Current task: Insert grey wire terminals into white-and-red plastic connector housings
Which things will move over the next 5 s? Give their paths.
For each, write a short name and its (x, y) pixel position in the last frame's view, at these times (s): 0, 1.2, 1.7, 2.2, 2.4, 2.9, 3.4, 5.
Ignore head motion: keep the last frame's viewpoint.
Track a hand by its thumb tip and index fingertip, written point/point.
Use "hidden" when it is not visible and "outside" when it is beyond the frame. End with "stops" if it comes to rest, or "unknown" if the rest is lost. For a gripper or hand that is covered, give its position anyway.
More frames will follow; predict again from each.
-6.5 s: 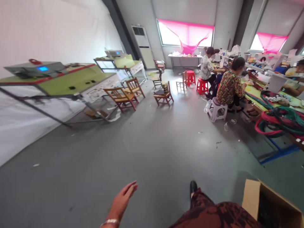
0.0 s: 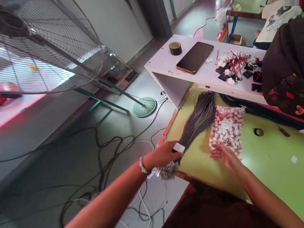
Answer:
grey wire bundle: (194, 127) (245, 172) (259, 178) (273, 178) (273, 178) (273, 178) (262, 163) (273, 165)
bag of white-and-red connector housings: (228, 131) (228, 131) (228, 131) (231, 130) (227, 127) (221, 126) (209, 128) (208, 124)
left hand: (183, 155)/(181, 154) (216, 174)/(224, 178) (213, 147)/(213, 142) (227, 135)/(221, 131) (222, 131)/(217, 127) (215, 126)/(208, 121) (207, 119)/(208, 112) (193, 128)/(183, 123)
right hand: (221, 145)/(214, 146) (290, 195)/(280, 188) (289, 181)/(283, 167) (285, 208)/(291, 199) (274, 215)/(277, 204) (249, 211)/(255, 198) (236, 164)/(245, 153) (265, 179)/(261, 173)

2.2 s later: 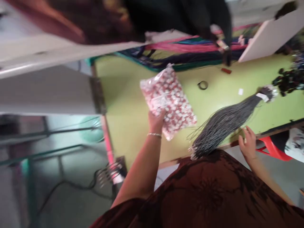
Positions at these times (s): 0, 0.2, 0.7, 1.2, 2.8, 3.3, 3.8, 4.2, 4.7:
grey wire bundle: (227, 120) (227, 120) (227, 120) (214, 114) (221, 110) (220, 114) (214, 121) (215, 118) (217, 116)
bag of white-and-red connector housings: (168, 103) (163, 102) (156, 103) (132, 117) (140, 110) (135, 108) (130, 105) (124, 102) (125, 101)
left hand: (164, 111)/(160, 109) (158, 110)/(152, 108) (145, 109)/(138, 107) (114, 110)/(111, 100) (118, 128)/(103, 130) unknown
right hand: (238, 137)/(240, 128) (232, 147)/(231, 138) (215, 157)/(214, 146) (191, 130)/(194, 116) (214, 129)/(211, 125) (212, 112)/(212, 105) (214, 115)/(212, 108) (214, 116)/(212, 108) (228, 113)/(225, 105)

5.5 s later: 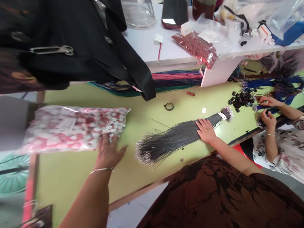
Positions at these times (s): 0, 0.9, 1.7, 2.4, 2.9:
grey wire bundle: (184, 134) (194, 129) (192, 132) (189, 134) (187, 134)
left hand: (127, 143)/(117, 135) (129, 158)/(129, 150) (134, 151)/(133, 143) (93, 143)/(83, 131) (126, 138)/(129, 127)

